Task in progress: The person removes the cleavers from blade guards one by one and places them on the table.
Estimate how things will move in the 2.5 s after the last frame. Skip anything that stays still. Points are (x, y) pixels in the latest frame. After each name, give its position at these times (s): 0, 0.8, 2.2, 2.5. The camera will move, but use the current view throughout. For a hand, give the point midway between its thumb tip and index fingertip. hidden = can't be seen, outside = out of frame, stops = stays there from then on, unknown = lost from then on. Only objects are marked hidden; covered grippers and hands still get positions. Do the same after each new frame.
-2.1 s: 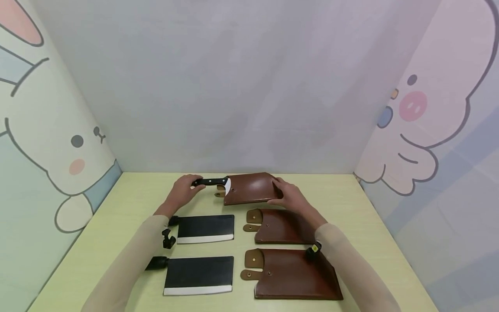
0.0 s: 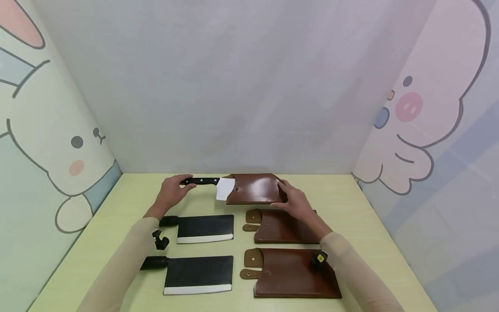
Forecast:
silver cleaver with black handle: (223, 187) (219, 187) (215, 185) (213, 184)
brown leather blade guard: (253, 189) (256, 189) (263, 186) (265, 186)
left hand: (191, 182) (186, 182) (179, 180) (177, 180)
right hand: (274, 193) (277, 193) (285, 190) (287, 191)

